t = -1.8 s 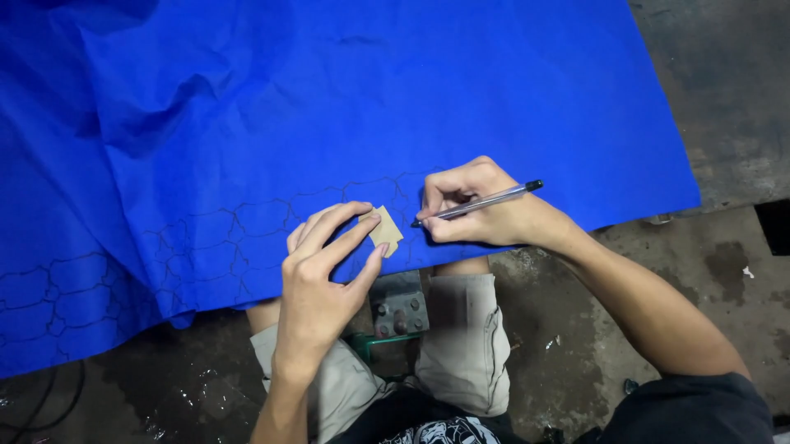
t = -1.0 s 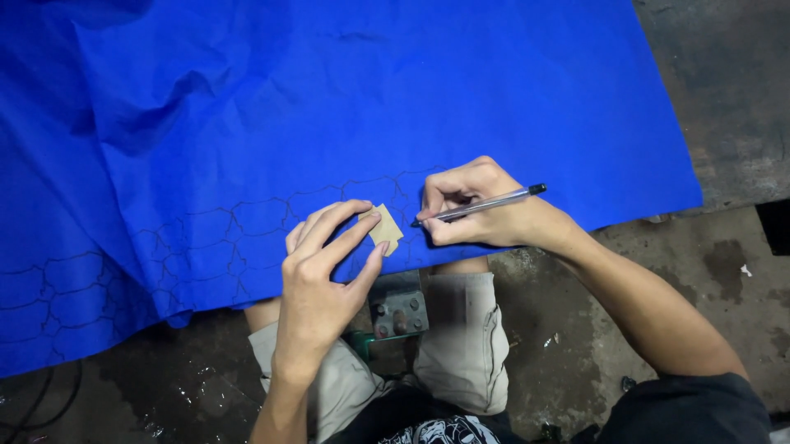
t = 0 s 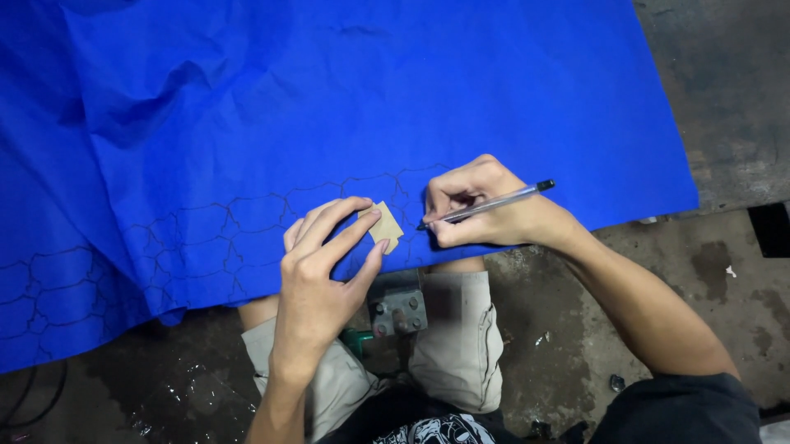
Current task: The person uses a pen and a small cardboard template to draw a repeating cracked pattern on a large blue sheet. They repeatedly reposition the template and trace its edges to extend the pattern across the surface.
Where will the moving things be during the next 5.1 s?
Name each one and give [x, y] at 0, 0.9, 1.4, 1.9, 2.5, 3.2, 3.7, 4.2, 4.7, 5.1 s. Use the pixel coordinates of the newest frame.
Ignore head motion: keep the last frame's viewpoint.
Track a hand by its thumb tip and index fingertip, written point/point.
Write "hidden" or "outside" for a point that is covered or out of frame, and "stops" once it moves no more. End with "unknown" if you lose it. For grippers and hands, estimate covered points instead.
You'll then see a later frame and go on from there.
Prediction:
clear ballpoint pen with black ends: [486, 206] [486, 207] [558, 172] [557, 177] [557, 176] [552, 174] [547, 179] [503, 211] [482, 215] [482, 217]
small tan cardboard template: [383, 227] [380, 228] [364, 244] [379, 245] [377, 241] [385, 237] [373, 236] [388, 250] [398, 252] [400, 252]
left hand: [382, 239]/[382, 218] [380, 242]/[381, 220] [363, 259]/[368, 237] [390, 266]/[389, 239] [389, 263]/[385, 229] [395, 256]/[395, 226] [389, 258]/[381, 226] [401, 271]/[396, 236] [414, 276]/[406, 243] [416, 276]/[409, 243]
right hand: [434, 229]/[463, 224] [431, 228]/[456, 228] [492, 155]/[496, 142] [493, 167]/[492, 156] [496, 165]/[493, 155] [490, 168]/[492, 148] [484, 174]/[486, 163] [446, 223]/[447, 222] [433, 238]/[427, 237] [432, 239]/[426, 240]

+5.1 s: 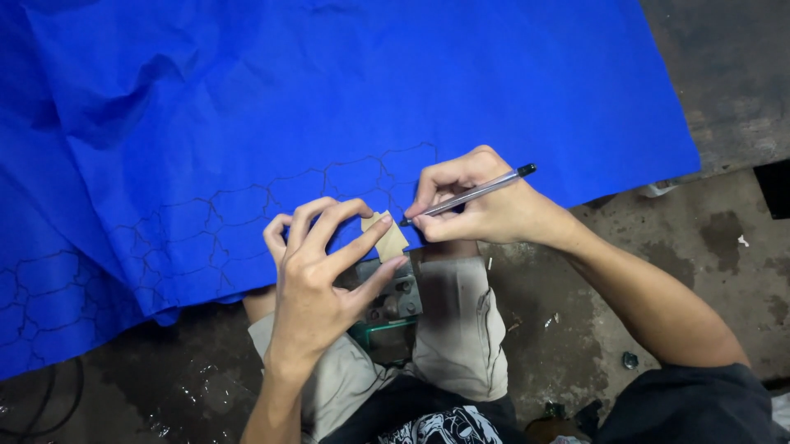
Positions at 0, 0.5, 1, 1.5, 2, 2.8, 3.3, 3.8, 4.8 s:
clear ballpoint pen with black ends: [469, 195] [469, 198] [472, 199] [473, 204] [473, 205] [474, 209] [471, 205] [481, 199] [479, 209]
small tan cardboard template: [385, 236] [385, 236] [386, 236] [384, 236] [384, 237] [383, 235] [384, 236] [360, 236] [357, 236]
left hand: [404, 260]/[395, 226] [404, 260]/[396, 227] [405, 261]/[397, 228] [403, 259]/[395, 230] [402, 260]/[394, 227] [402, 258]/[394, 225] [402, 259]/[395, 228] [379, 253]/[366, 222] [375, 253]/[362, 222]
right hand: [420, 221]/[413, 223] [416, 222]/[416, 224] [420, 230]/[426, 233] [425, 233]/[432, 238] [426, 235]/[431, 240] [418, 228]/[448, 232] [412, 225]/[436, 225] [428, 227]/[441, 226] [427, 233]/[450, 234]

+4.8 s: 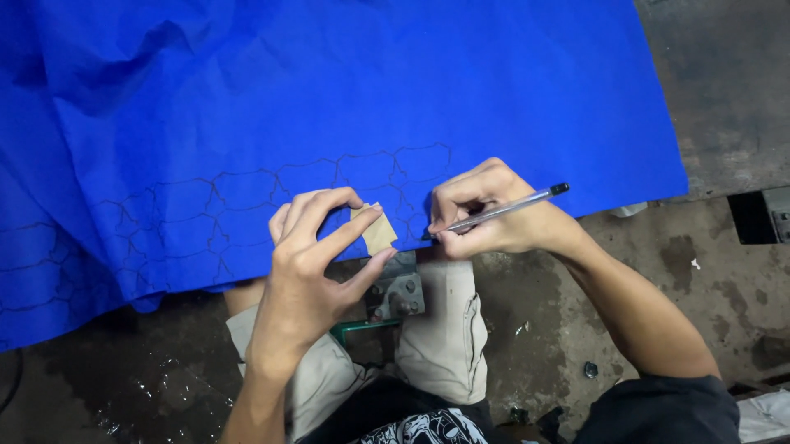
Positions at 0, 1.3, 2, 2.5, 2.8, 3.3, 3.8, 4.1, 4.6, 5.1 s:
clear ballpoint pen with black ends: [497, 212] [520, 206] [494, 212] [489, 206] [495, 198] [487, 191] [476, 203] [475, 200] [448, 195] [416, 191]
small tan cardboard template: [374, 229] [427, 213] [426, 203] [425, 190] [427, 181] [423, 170] [421, 166] [419, 163] [394, 157] [365, 152]
large blue sheet: [328, 123] [328, 123] [328, 123] [267, 95] [264, 94] [269, 101] [262, 101] [260, 102] [210, 106] [197, 108]
left hand: [390, 248]/[381, 216] [368, 277]/[365, 205] [371, 264]/[370, 245] [363, 270]/[370, 257] [345, 288]/[373, 254] [348, 274]/[354, 255] [214, 164]/[140, 166] [178, 156]/[168, 166] [118, 170]/[111, 188] [86, 187]/[82, 201]
right hand: [442, 232]/[467, 234] [450, 205]/[450, 195] [424, 229]/[429, 205] [424, 214]/[427, 191] [426, 205]/[430, 185] [424, 192]/[429, 177] [423, 191]/[422, 178] [416, 190]/[419, 175] [398, 181]/[394, 171] [369, 178]/[361, 167]

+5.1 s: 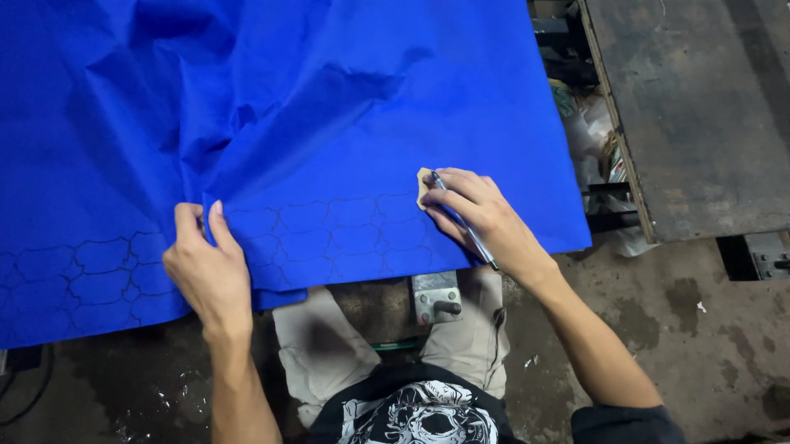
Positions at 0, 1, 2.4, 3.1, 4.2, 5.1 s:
clear ballpoint pen with black ends: [465, 221] [491, 223] [490, 220] [488, 211] [485, 211] [519, 214]
small tan cardboard template: [428, 190] [451, 193] [453, 187] [449, 180] [450, 176] [490, 175]
left hand: [214, 205]/[208, 215] [190, 221]/[189, 219] [345, 183]/[311, 132] [343, 174]/[299, 125] [337, 172]/[289, 121] [455, 176]/[464, 141]
right hand: [429, 209]/[424, 200] [448, 212]/[448, 203] [456, 208]/[451, 200] [454, 200]/[449, 191] [459, 201]/[453, 186] [490, 199]/[485, 186]

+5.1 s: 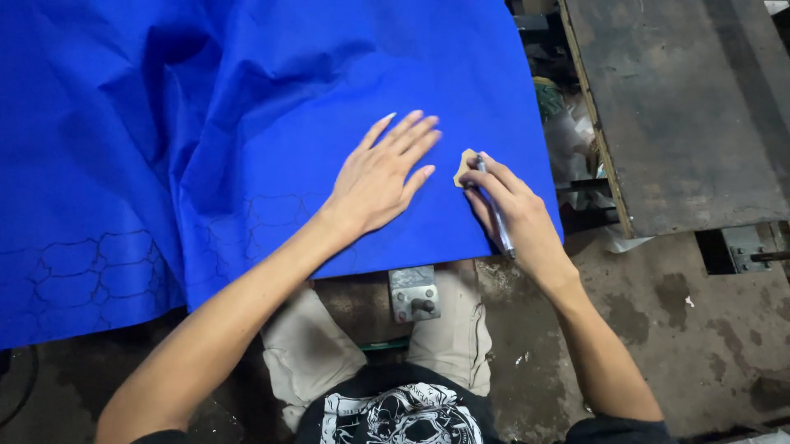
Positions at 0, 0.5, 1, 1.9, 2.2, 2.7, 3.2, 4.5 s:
clear ballpoint pen with black ends: [495, 207] [511, 181] [504, 189] [510, 182] [465, 192] [492, 189] [447, 218] [423, 250]
small tan cardboard template: [469, 169] [455, 160] [455, 160] [455, 160] [455, 160] [463, 170] [390, 215] [378, 251]
large blue sheet: [267, 146] [279, 142] [272, 157] [256, 173] stops
left hand: [432, 170]/[442, 135] [391, 187]/[385, 138] [351, 205]/[328, 152] [346, 195]/[322, 142] [422, 223]/[389, 156] [346, 239]/[308, 170] [356, 234]/[355, 196] [353, 269]/[344, 248]
right hand: [467, 192]/[461, 179] [489, 166]/[510, 123] [486, 173]/[498, 175] [494, 168]/[503, 164] [438, 186]/[458, 188] [449, 182]/[484, 183] [399, 211]/[432, 208] [378, 262]/[398, 253]

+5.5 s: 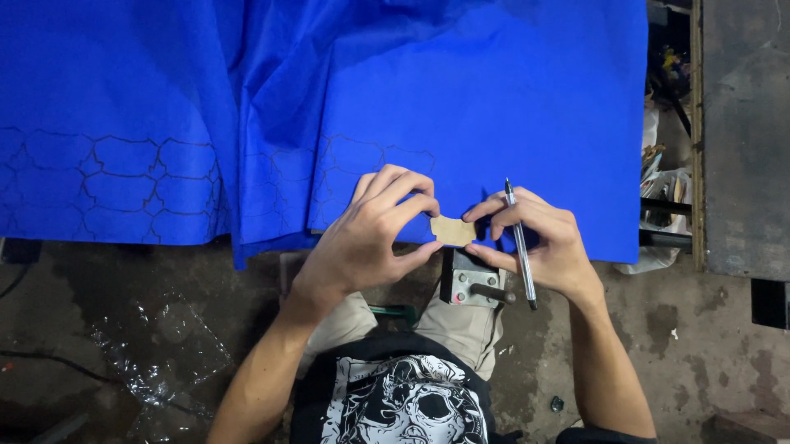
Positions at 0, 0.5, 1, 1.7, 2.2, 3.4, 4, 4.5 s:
clear ballpoint pen with black ends: [521, 243] [518, 245] [517, 244] [516, 245] [519, 245] [557, 237] stops
small tan cardboard template: [453, 231] [451, 231] [452, 233] [452, 232] [455, 234] [464, 234] stops
left hand: [433, 244]/[432, 222] [434, 249]/[433, 222] [433, 247]/[431, 222] [434, 246]/[432, 223] [456, 232]/[447, 228] [463, 234]/[464, 236] stops
right hand: [466, 249]/[491, 242] [462, 248]/[488, 242] [462, 247]/[489, 243] [461, 249]/[490, 243] [465, 247]/[491, 242] [493, 244]/[505, 242] [494, 240]/[520, 252] [495, 245]/[525, 255]

